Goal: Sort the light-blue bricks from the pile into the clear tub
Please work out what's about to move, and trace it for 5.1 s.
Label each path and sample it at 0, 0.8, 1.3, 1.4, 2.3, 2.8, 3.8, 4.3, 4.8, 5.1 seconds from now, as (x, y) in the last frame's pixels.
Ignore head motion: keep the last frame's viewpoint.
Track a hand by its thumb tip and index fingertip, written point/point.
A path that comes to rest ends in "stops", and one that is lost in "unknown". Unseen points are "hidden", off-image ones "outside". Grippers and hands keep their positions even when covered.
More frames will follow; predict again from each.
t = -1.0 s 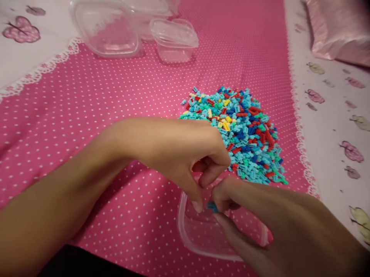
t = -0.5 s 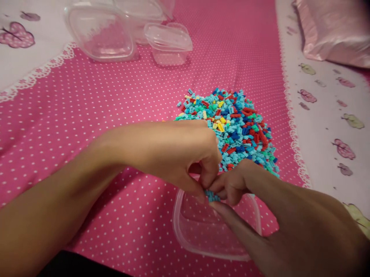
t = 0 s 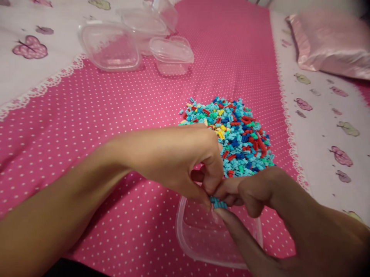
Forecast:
clear plastic tub: (219, 229) (219, 229) (210, 228) (211, 226) (211, 221) (212, 220) (216, 218) (218, 216) (218, 216) (203, 211)
light-blue brick: (218, 203) (216, 194) (195, 208) (195, 205) (192, 203) (192, 202) stops
left hand: (201, 204)/(198, 208) (200, 193)/(203, 198) (186, 201)/(181, 196) (179, 201)/(174, 196) (178, 202)/(165, 196) (179, 203)/(162, 190) (181, 200)/(164, 188) (197, 176)/(191, 171) (213, 269)/(203, 226) (198, 267)/(195, 217)
right hand: (230, 201)/(249, 223) (232, 194)/(222, 193) (216, 210)/(201, 217) (215, 205)/(201, 218) (213, 208)/(193, 211) (209, 206)/(195, 210) (244, 144)/(241, 136) (236, 144)/(230, 143) (264, 156)/(246, 156) (201, 206)/(199, 195)

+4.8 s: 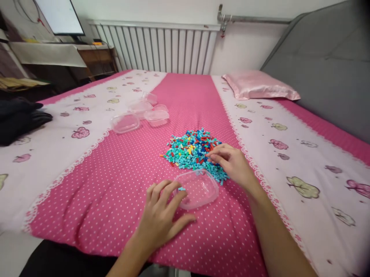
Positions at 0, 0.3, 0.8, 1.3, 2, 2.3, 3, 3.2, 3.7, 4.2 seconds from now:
clear plastic tub: (195, 190) (189, 192) (188, 192) (187, 192) (187, 194) (188, 194) (190, 193) (190, 195) (190, 193) (194, 186)
left hand: (195, 213)/(187, 194) (190, 219)/(183, 193) unknown
right hand: (210, 154)/(205, 157) (185, 186)/(184, 183) (181, 197)/(184, 184) unknown

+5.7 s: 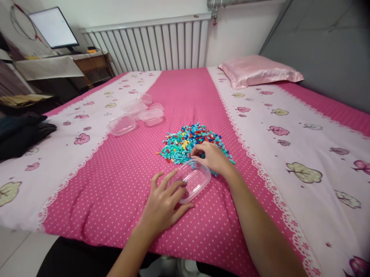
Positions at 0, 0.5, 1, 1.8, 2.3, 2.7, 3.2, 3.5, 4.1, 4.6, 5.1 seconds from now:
clear plastic tub: (191, 181) (187, 183) (187, 189) (188, 188) (189, 186) (187, 180) stops
light-blue brick: (183, 183) (183, 184) (184, 184) (185, 186) (184, 183) (179, 179) (181, 176) (182, 174) (177, 183) stops
left hand: (194, 201)/(189, 192) (193, 202)/(187, 198) (196, 203)/(190, 199) (195, 199)/(188, 200) (188, 197)/(185, 193) (182, 206)/(176, 185) (190, 176)/(188, 186) (181, 174)/(184, 175) (177, 176)/(174, 172) (169, 165)/(165, 156) (172, 173)/(171, 163)
right hand: (189, 158)/(189, 150) (182, 183)/(184, 181) (184, 192)/(184, 182) (185, 192)/(185, 182) (184, 184)/(186, 176) (199, 132)/(198, 135) (202, 137)/(201, 141) (190, 160)/(190, 169) (193, 173)/(184, 178) (187, 185)/(184, 191) (190, 178)/(184, 181)

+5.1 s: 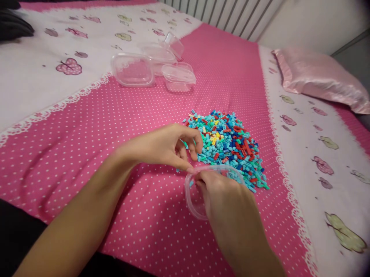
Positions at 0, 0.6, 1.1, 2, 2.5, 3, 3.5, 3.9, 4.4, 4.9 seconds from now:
light-blue brick: hidden hidden hidden (222, 162) (215, 162) (220, 158) (202, 180) (196, 195) (196, 195) (191, 192)
light-blue brick: hidden hidden hidden (230, 162) (223, 161) (216, 159) (213, 144) (213, 142) (213, 145) (214, 145)
left hand: (197, 176)/(198, 159) (209, 175)/(213, 153) (223, 178)/(216, 151) (219, 175)/(215, 164) (217, 169)/(216, 156) (219, 170)/(216, 159) (212, 151)/(206, 144) (216, 152)/(207, 143) (214, 150)/(206, 146) (218, 152)/(208, 146)
right hand: (211, 185)/(198, 184) (225, 175)/(203, 175) (217, 166)/(215, 164) (221, 169)/(221, 160) (211, 167)/(212, 160) (212, 166)/(215, 155) (205, 183)/(205, 184) (205, 189)/(200, 192) (207, 190)/(204, 190) (198, 188)/(193, 191)

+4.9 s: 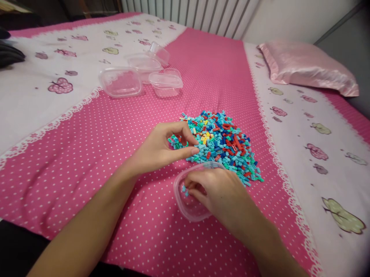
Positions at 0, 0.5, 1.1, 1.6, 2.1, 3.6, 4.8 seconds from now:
light-blue brick: (199, 147) (199, 148) (200, 149) (200, 149) (203, 153) (189, 203) (189, 204)
right hand: (193, 189)/(189, 193) (195, 189)/(190, 199) (195, 187)/(189, 197) (194, 186)/(185, 197) (210, 166)/(209, 162) (201, 204)/(192, 209) (203, 199)/(200, 210)

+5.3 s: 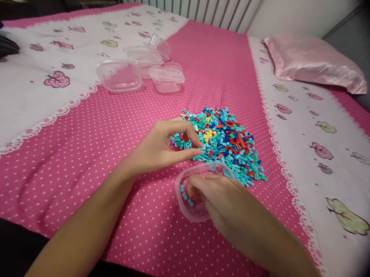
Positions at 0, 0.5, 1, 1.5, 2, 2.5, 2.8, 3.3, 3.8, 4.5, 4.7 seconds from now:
light-blue brick: (202, 149) (203, 150) (203, 150) (202, 153) (205, 173) (202, 193) (196, 201) (196, 203) (196, 204) (193, 201) (193, 201)
left hand: (204, 154)/(197, 151) (205, 154)/(196, 152) (205, 154)/(196, 152) (204, 156)/(197, 153) (207, 179)/(202, 177) (207, 167)/(202, 161) (204, 159)/(201, 160) (203, 158)/(200, 160) (203, 157)/(201, 160) (189, 142)/(188, 133) (187, 144)/(188, 133)
right hand: (206, 197)/(200, 206) (206, 194)/(201, 206) (206, 196)/(202, 207) (212, 189)/(208, 203) (208, 171)/(206, 172) (210, 191)/(200, 197) (209, 198)/(205, 208) (206, 198)/(201, 210) (202, 194)/(196, 207) (239, 141)/(235, 138) (229, 147)/(223, 141)

